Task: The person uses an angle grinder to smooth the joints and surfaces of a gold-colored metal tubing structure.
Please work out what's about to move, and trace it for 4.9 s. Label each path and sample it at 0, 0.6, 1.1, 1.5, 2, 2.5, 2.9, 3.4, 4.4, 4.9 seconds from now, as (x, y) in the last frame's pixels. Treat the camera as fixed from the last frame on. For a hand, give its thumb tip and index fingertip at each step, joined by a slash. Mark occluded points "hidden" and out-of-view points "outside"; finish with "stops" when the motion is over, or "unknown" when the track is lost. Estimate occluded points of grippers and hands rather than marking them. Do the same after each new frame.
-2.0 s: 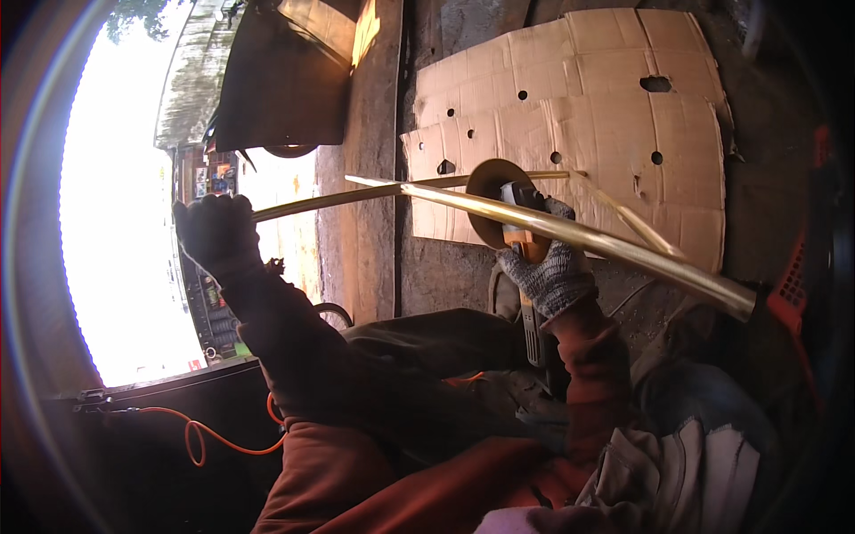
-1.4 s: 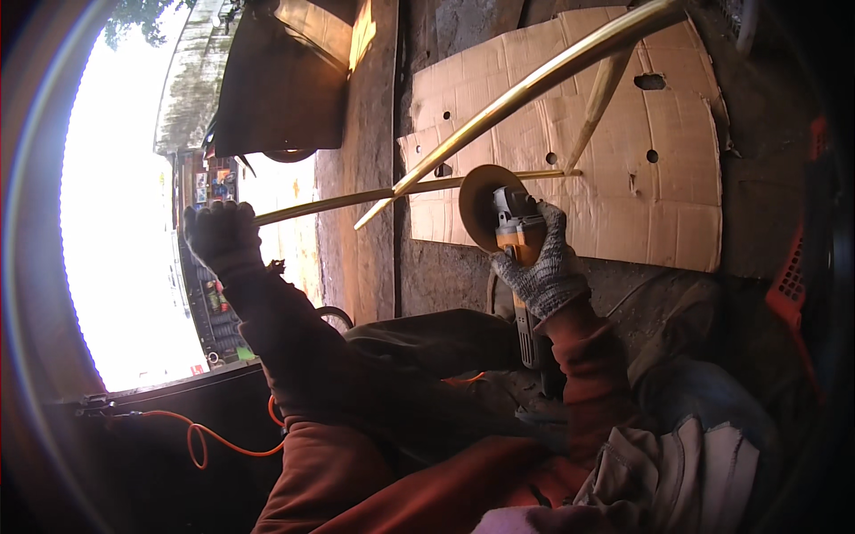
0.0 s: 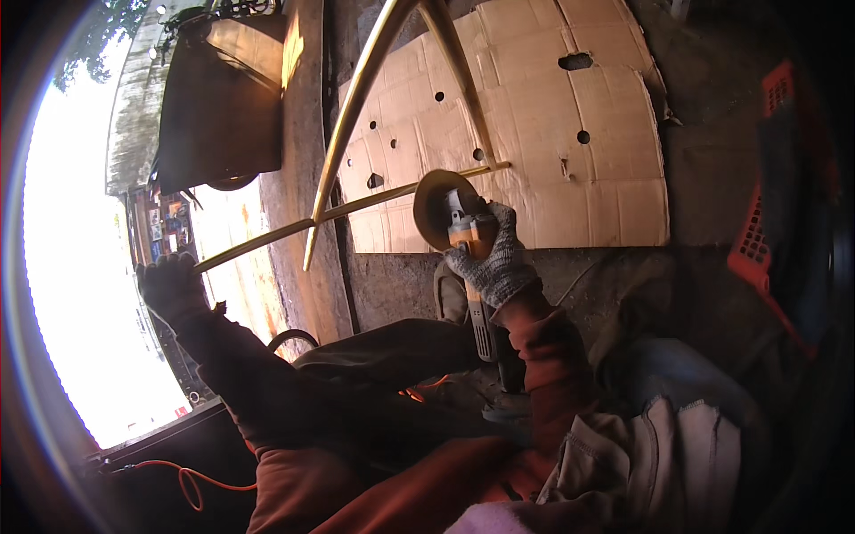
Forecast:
gold metal tubing frame: (315, 220) (315, 221) (312, 218) (309, 224) (308, 224) (307, 226) (319, 205) (327, 204) (331, 218) (316, 223)
orange angle grinder: (472, 238) (491, 232) (494, 229) (449, 245) (492, 231) (438, 248) (530, 250) (591, 232) (408, 275) (448, 250)
left hand: (178, 262)/(181, 273) (180, 261)/(183, 271) (176, 258)/(178, 265) (176, 262)/(176, 270) (174, 265)/(175, 273) (178, 262)/(181, 272) (168, 236)/(173, 251) (181, 221)/(184, 238) (180, 251)/(182, 269) (161, 264)/(167, 275)
right hand: (455, 253)/(486, 212) (472, 240)/(508, 206) (474, 240)/(511, 208) (433, 262)/(470, 211) (471, 238)/(510, 206) (416, 265)/(449, 211) (517, 246)/(531, 231) (590, 213)/(588, 201) (389, 296)/(420, 234) (428, 263)/(463, 218)

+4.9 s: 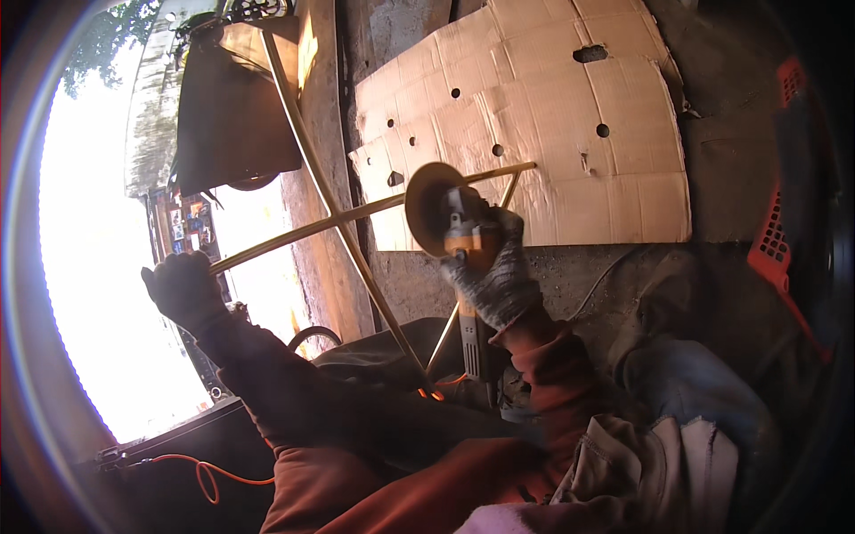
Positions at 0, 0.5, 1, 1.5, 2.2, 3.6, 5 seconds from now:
gold metal tubing frame: (337, 219) (334, 220) (337, 217) (335, 196) (337, 163) (333, 199) (327, 204)
orange angle grinder: (469, 246) (504, 231) (498, 232) (475, 233) (508, 215) (472, 233) (529, 214)
left hand: (180, 261)/(187, 272) (185, 258)/(189, 271) (186, 253)/(191, 266) (175, 211)/(179, 233) (153, 158)/(163, 178) (170, 219)/(175, 230) (186, 220)/(188, 234)
right hand: (449, 259)/(485, 214) (477, 240)/(520, 207) (476, 243)/(516, 206) (451, 248)/(493, 202) (484, 216)/(519, 189) (457, 256)/(490, 205) (512, 213)/(553, 195)

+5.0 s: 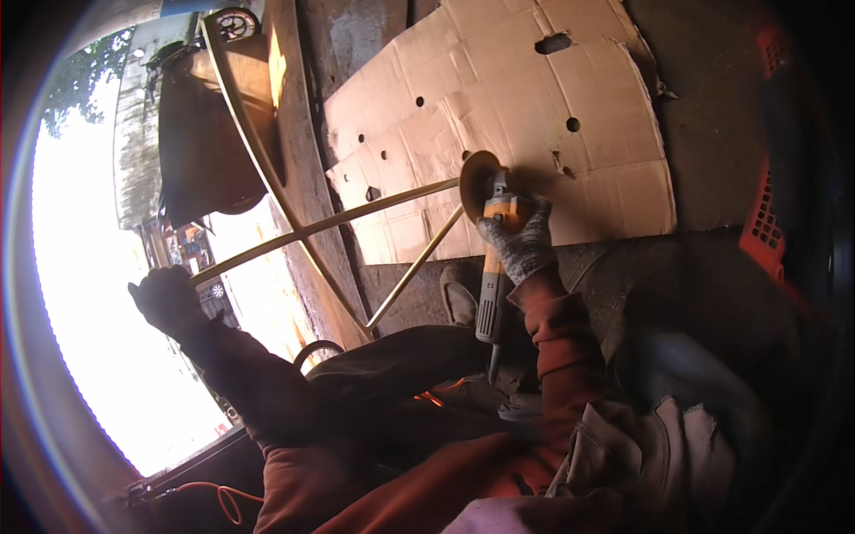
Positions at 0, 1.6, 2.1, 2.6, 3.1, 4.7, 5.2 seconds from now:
gold metal tubing frame: (301, 234) (305, 222) (314, 215) (313, 202) (298, 206) (311, 218) (304, 230)
orange angle grinder: (500, 220) (387, 289) (411, 270) (375, 309) (368, 309) (402, 290) (406, 277)
left hand: (169, 270)/(174, 283) (146, 256)/(153, 262) (105, 262)/(125, 275) (100, 241)/(121, 259) (136, 249)/(140, 260) (161, 268)/(170, 269) (165, 279)/(173, 286)
right hand: (482, 222)/(523, 197) (371, 304)/(392, 249) (385, 290)/(419, 233) (367, 329)/(368, 269) (359, 322)/(369, 270) (384, 300)/(403, 263) (400, 288)/(424, 247)

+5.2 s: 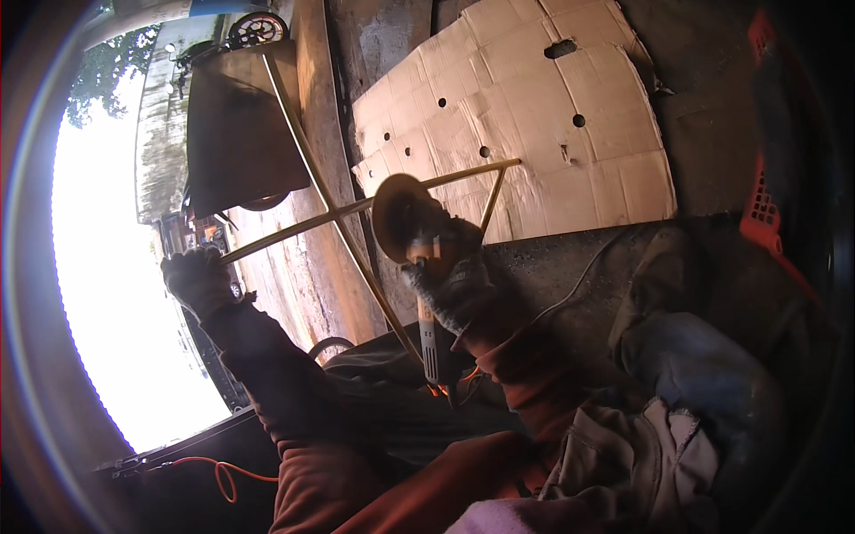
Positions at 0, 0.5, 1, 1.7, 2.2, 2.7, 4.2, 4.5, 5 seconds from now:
gold metal tubing frame: (334, 214) (336, 222) (329, 227) (328, 225) (330, 215) (366, 180) (351, 207) (347, 212) (346, 213)
orange angle grinder: (426, 252) (481, 220) (469, 224) (481, 221) (523, 213) (538, 257) (556, 209) (529, 224) (537, 210)
left hand: (198, 247)/(204, 254) (204, 260)/(207, 271) (203, 270)/(205, 279) (197, 267)/(199, 274) (190, 248)/(191, 260) (208, 210)/(207, 212) (201, 246)/(206, 243) (208, 244)/(209, 245) (218, 239)/(218, 243)
right hand: (420, 264)/(443, 224) (455, 234)/(494, 201) (453, 240)/(489, 198) (465, 237)/(503, 194) (504, 223)/(535, 192) (522, 273)/(541, 222) (537, 224)/(553, 182) (513, 240)/(531, 194) (517, 216)/(544, 184)

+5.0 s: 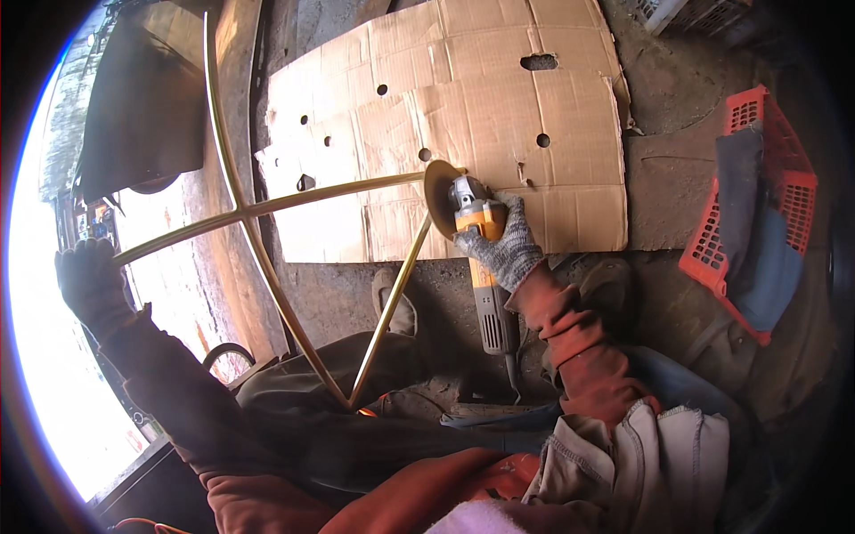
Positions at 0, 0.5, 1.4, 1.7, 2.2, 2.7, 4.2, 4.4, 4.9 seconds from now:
gold metal tubing frame: (243, 212) (244, 213) (253, 223) (247, 225) (248, 225) (248, 226) (258, 231) (256, 232) (260, 218)
orange angle grinder: (480, 230) (478, 229) (349, 293) (381, 275) (388, 273) (400, 264) (376, 296) (362, 305) (397, 266)
left hand: (98, 247)/(98, 251) (94, 259)/(97, 261) (66, 289)/(81, 294) (65, 302)/(82, 310) (67, 295)/(82, 297) (85, 286)/(94, 288) (72, 310)/(76, 324) (57, 315)/(84, 320) (63, 291)/(65, 293)
right hand: (458, 236)/(488, 201) (455, 237)/(486, 204) (325, 303)/(352, 258) (354, 283)/(403, 239) (364, 281)/(403, 243) (374, 271)/(422, 238) (350, 313)/(382, 263) (336, 320)/(355, 273) (376, 273)/(392, 231)

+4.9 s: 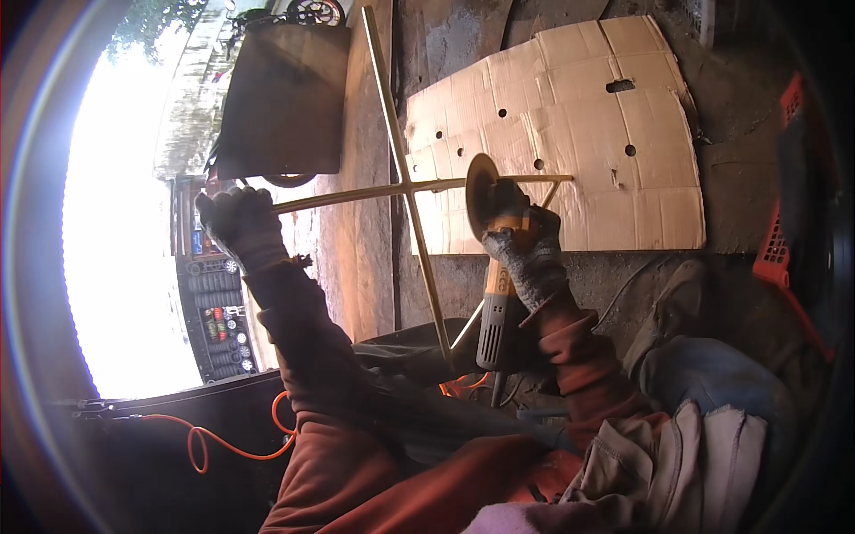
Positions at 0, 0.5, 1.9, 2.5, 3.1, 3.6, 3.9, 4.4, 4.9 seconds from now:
gold metal tubing frame: (407, 187) (405, 162) (388, 179) (397, 186) (383, 210) (402, 202) (402, 200) (399, 191) (407, 188)
orange angle grinder: (508, 232) (470, 242) (486, 246) (501, 237) (515, 244) (486, 245) (540, 236) (503, 244) (486, 250)
left hand: (224, 196)/(226, 198) (203, 144)/(200, 158) (227, 187)/(228, 198) (197, 190)/(218, 188) (244, 226)/(242, 236) (239, 211)/(239, 227) (236, 211)/(237, 225) (237, 201)/(237, 214) (240, 197)/(240, 205)
right hand: (491, 232)/(507, 207) (435, 258)/(479, 210) (467, 250)/(482, 220) (479, 239)/(504, 206) (501, 238)/(524, 222) (470, 246)/(488, 203) (524, 238)/(558, 211) (481, 254)/(512, 217) (470, 254)/(493, 217)

